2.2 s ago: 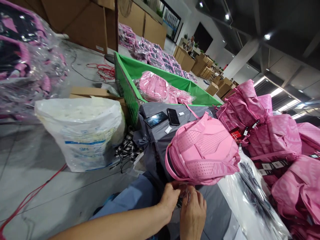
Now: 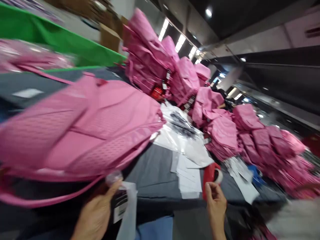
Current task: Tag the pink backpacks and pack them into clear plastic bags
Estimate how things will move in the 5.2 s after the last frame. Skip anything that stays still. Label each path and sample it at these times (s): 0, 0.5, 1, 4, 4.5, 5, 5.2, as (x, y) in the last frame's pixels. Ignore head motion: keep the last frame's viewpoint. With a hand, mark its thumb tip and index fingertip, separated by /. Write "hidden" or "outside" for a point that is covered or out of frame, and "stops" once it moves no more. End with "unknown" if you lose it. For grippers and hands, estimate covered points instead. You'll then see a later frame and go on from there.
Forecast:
pink backpack: (82, 132) (82, 132) (82, 132) (125, 132) (126, 135) (135, 136) (131, 135)
right hand: (207, 184)/(206, 186) (222, 189)/(219, 194) (187, 194)/(183, 201) (142, 134)/(139, 130) (118, 124)/(108, 121) (124, 150)/(119, 149) (143, 115)/(132, 108)

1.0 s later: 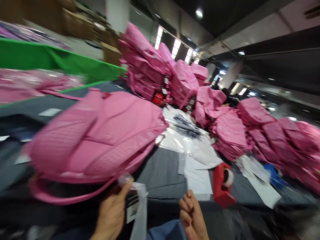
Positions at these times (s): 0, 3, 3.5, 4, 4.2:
pink backpack: (98, 139) (133, 137) (133, 141) (142, 141) (138, 140)
left hand: (134, 178)/(130, 182) (108, 99)/(99, 98) (99, 92)/(93, 100) (130, 109)/(124, 110) (127, 109)/(122, 110)
right hand: (194, 191)/(191, 199) (146, 137)/(143, 134) (124, 130)/(115, 128) (131, 153)/(127, 153) (145, 119)/(135, 114)

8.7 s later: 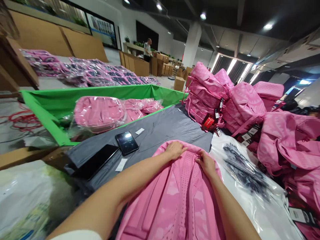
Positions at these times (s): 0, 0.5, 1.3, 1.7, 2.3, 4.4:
pink backpack: (175, 197) (178, 192) (180, 194) (176, 203) (178, 206) (180, 187)
left hand: (186, 151)/(183, 150) (196, 176)/(190, 158) (193, 170)/(191, 160) (183, 169)/(190, 165) unknown
right hand: (196, 159)/(197, 155) (203, 160)/(199, 154) (203, 165)/(199, 157) (174, 197)/(170, 186) outside (264, 169)/(261, 179)

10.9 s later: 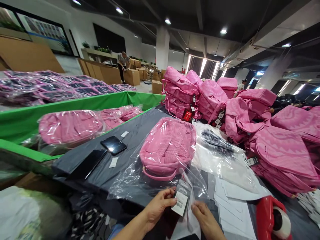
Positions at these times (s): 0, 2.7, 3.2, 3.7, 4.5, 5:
clear plastic bag: (162, 160) (166, 161) (166, 164) (163, 173) (163, 174) (170, 171)
hang tags with white wrapping: (182, 201) (192, 166) (188, 170) stops
left hand: (179, 201)/(176, 198) (197, 176)/(193, 181) (114, 185)/(113, 178) (103, 199)/(109, 202) unknown

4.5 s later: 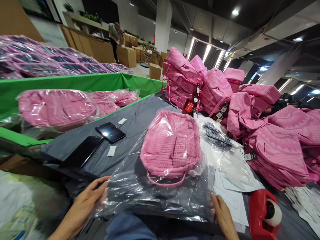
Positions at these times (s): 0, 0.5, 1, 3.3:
clear plastic bag: (164, 165) (171, 164) (171, 157) (164, 150)

